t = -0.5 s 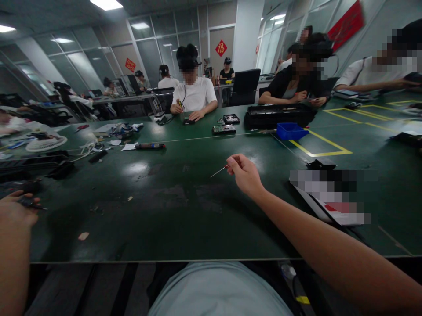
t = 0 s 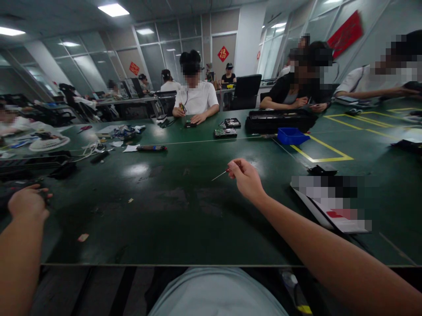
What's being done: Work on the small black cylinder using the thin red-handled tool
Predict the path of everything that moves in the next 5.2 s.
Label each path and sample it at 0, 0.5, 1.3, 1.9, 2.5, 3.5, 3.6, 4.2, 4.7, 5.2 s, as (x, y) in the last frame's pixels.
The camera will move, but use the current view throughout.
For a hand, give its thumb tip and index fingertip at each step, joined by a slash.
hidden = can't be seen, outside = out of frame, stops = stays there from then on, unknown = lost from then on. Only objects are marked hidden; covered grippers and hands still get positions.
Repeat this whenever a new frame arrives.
small black cylinder: hidden (103, 171) (208, 178) stops
right hand: (230, 162)/(229, 167) (229, 163)/(228, 169) (234, 161)/(231, 163) (228, 165)/(227, 165) (230, 164)/(228, 165) (230, 163)/(225, 166) (231, 164)/(225, 164) (234, 161)/(229, 165) (238, 157)/(235, 164) (236, 160)/(232, 164)

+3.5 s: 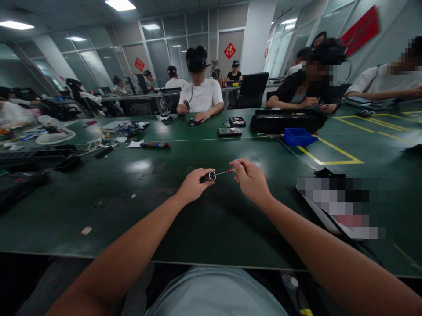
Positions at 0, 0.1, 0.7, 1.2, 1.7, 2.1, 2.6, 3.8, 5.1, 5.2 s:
right hand: (235, 162)/(229, 166) (236, 163)/(229, 163) (238, 160)/(234, 164) (243, 156)/(239, 163) (241, 159)/(236, 163) (232, 162)/(235, 172) (236, 161)/(231, 169) (243, 157)/(240, 163) (235, 163)/(233, 166) (234, 164)/(231, 167)

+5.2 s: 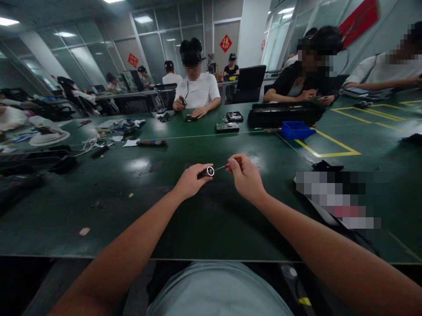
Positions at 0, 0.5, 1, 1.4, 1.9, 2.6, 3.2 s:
small black cylinder: (206, 172) (207, 175) (207, 175) (204, 170) (197, 167) (203, 187) (167, 168)
tiny metal insert: hidden hidden hidden (213, 185) (213, 185) (188, 181) (169, 178)
left hand: (211, 178)/(214, 165) (210, 180)/(214, 168) (210, 181)/(213, 169) (209, 176)/(210, 165) (207, 170)/(207, 168) (211, 196)/(212, 194) (178, 159)/(178, 155)

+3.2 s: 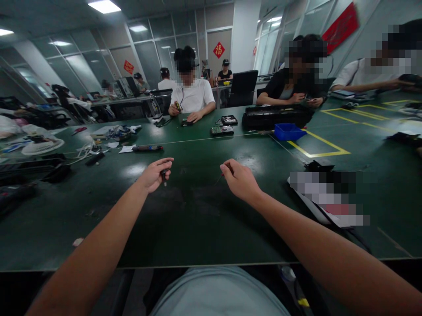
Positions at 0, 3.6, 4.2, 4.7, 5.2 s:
small black cylinder: hidden hidden (129, 169) (205, 168) (204, 179)

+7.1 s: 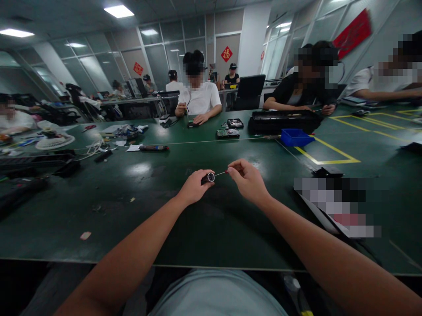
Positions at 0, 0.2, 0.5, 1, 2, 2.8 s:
left hand: (212, 183)/(215, 174) (213, 183)/(215, 174) (213, 183)/(215, 173) (214, 184)/(217, 173) (213, 182)/(213, 178) (216, 185)/(215, 185)
right hand: (229, 169)/(228, 170) (231, 166)/(227, 171) (233, 163)/(230, 166) (240, 158)/(237, 165) stops

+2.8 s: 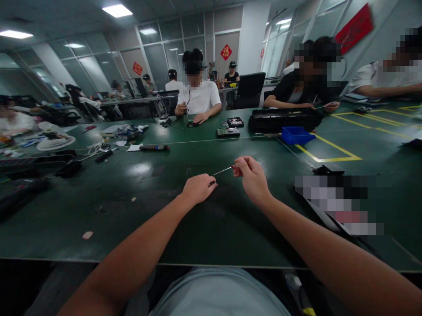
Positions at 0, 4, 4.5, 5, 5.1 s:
thin red-handled screwdriver: (227, 169) (291, 193) (252, 185) (227, 189) (228, 191)
small black cylinder: hidden hidden hidden (86, 173) (114, 164)
right hand: (238, 158)/(235, 163) (280, 172)/(287, 186) (244, 166)/(252, 177) (224, 172)/(227, 183) (224, 172)/(227, 183)

